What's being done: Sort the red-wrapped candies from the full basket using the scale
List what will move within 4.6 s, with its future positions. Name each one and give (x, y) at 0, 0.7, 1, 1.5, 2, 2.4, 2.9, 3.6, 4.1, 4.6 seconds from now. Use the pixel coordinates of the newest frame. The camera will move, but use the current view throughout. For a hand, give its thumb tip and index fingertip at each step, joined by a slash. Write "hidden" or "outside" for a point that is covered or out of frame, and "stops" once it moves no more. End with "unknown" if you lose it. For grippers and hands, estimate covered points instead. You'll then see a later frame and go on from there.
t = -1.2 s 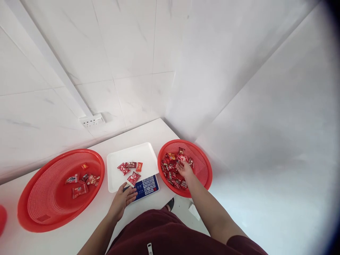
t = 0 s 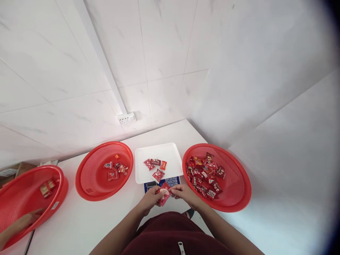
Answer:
large red candy packet: (164, 194) (142, 178) (142, 173) (147, 171) stops
small red candy: hidden hidden hidden hidden hidden hidden hidden hidden (199, 170) (171, 191)
left hand: (167, 191)/(165, 194) (162, 188)/(161, 174) (161, 179)/(159, 167) (158, 181)/(157, 170) (148, 183)/(147, 173) (121, 184)/(122, 176) (136, 178)/(135, 170) (160, 184)/(162, 176) (163, 187)/(166, 180) (178, 192)/(178, 187)
right hand: (169, 190)/(168, 191) (170, 193)/(169, 189) (171, 193)/(170, 190) (173, 191)/(172, 187) (194, 188)/(192, 178) (241, 181)/(237, 162) (192, 178)/(192, 171) (199, 174)/(202, 169) (201, 170)/(200, 171) (171, 200)/(168, 202)

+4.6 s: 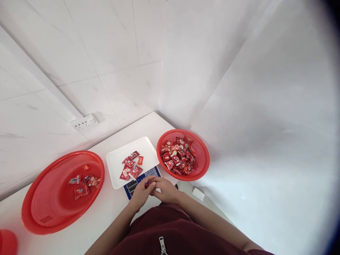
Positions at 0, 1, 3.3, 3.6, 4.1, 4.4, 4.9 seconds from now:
large red candy packet: (125, 174) (125, 174) (125, 174) (125, 173) (123, 175) (121, 176) (106, 179)
small red candy: (149, 184) (141, 182) hidden hidden hidden hidden hidden
small red candy: hidden hidden hidden hidden (158, 167) (144, 165) (145, 165)
left hand: (155, 182)/(156, 177) (139, 184)/(140, 179) (98, 184)/(91, 178) (127, 174)/(126, 166) (123, 172)/(121, 167) (120, 175)/(119, 171) (104, 181)/(103, 175)
right hand: (151, 192)/(149, 195) (143, 186)/(141, 183) (158, 170)/(159, 165) (166, 163)/(169, 154) (152, 171)/(153, 162) (140, 172)/(141, 159) (166, 171)/(163, 164)

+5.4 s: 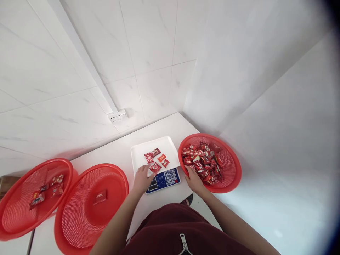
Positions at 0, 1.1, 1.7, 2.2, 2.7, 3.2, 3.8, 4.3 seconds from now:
dark red candy: (156, 152) (156, 152) (156, 152) (157, 151) (162, 156) (170, 163) hidden hidden
red candy with white dots: (149, 157) (150, 154) hidden hidden hidden (120, 199) stops
left hand: (152, 173)/(150, 165) (149, 160)/(150, 151) (129, 173)/(127, 166) (154, 154)/(157, 149) (160, 160)/(159, 157) (167, 168)/(169, 164) (118, 183)/(110, 176) (133, 187)/(135, 171)
right hand: (186, 175)/(183, 165) (186, 174)/(184, 165) (186, 174)/(183, 166) (186, 174)/(184, 166) (186, 174)/(184, 166) (186, 174)/(184, 165) (197, 171)/(199, 161) (197, 162)/(198, 152)

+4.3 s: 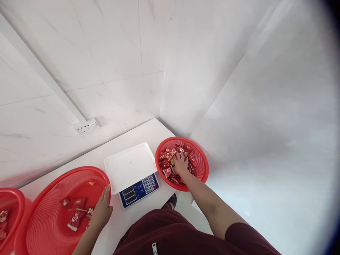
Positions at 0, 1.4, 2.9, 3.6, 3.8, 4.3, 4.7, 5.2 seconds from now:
dark red candy packet: hidden hidden (149, 175) (146, 177) (148, 181) (140, 174) stops
left hand: (107, 206)/(109, 186) (122, 188)/(119, 178) (128, 172)/(128, 173) (128, 179)/(119, 174) (126, 184)/(121, 179) (123, 199)/(122, 194) (118, 211)/(118, 205) (124, 200)/(124, 190)
right hand: (173, 166)/(174, 156) (179, 176)/(179, 162) (139, 168)/(140, 162) (137, 173)/(137, 164) (141, 179)/(139, 172) (141, 175)/(143, 167) (154, 202)/(153, 195) (156, 208)/(154, 203)

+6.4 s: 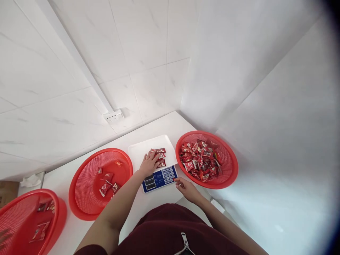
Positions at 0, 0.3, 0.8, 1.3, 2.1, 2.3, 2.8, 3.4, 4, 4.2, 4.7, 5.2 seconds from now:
red packet with white lettering: (158, 154) (151, 154) stops
dark red candy: (160, 151) (153, 148) (152, 146) stops
dark red candy packet: (161, 163) (157, 160) (158, 161) (158, 161) (158, 161) (158, 161) (157, 162) (200, 156) hidden hidden hidden hidden
red candy with white dots: hidden hidden hidden hidden (195, 163) (172, 186) (148, 185) (152, 177) (158, 162) stops
red and white candy packet: hidden hidden hidden hidden hidden hidden hidden hidden (192, 162) (191, 163) (186, 174) hidden
left hand: (159, 162)/(161, 154) (156, 162)/(153, 153) (147, 186)/(146, 175) (162, 190)/(162, 182) (163, 191)/(163, 183) (168, 187)/(166, 178) (144, 178)/(146, 177) (151, 173)/(150, 171) (150, 166)/(147, 160) (149, 168)/(148, 163) (180, 190)/(182, 173) (167, 189)/(168, 179)
right hand: (177, 186)/(173, 182) (177, 187)/(174, 182) (192, 170)/(190, 166) (198, 172)/(198, 172) (199, 166)/(199, 168) (176, 184)/(177, 184) (161, 162)/(161, 158) (195, 156)/(199, 153) (190, 165)/(190, 161) (186, 167)/(185, 164) (183, 176)/(182, 176) (201, 173)/(199, 172)

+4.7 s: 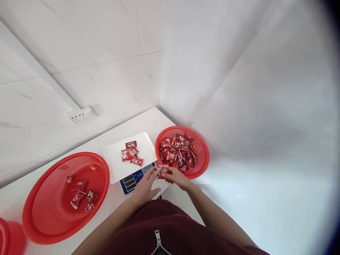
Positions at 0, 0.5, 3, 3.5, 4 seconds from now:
red plastic basket: (66, 198) (66, 198) hidden outside outside
left hand: (158, 188)/(160, 170) (146, 189)/(148, 178) unknown
right hand: (161, 174)/(160, 174) (179, 167)/(178, 165) (166, 171)/(164, 161) stops

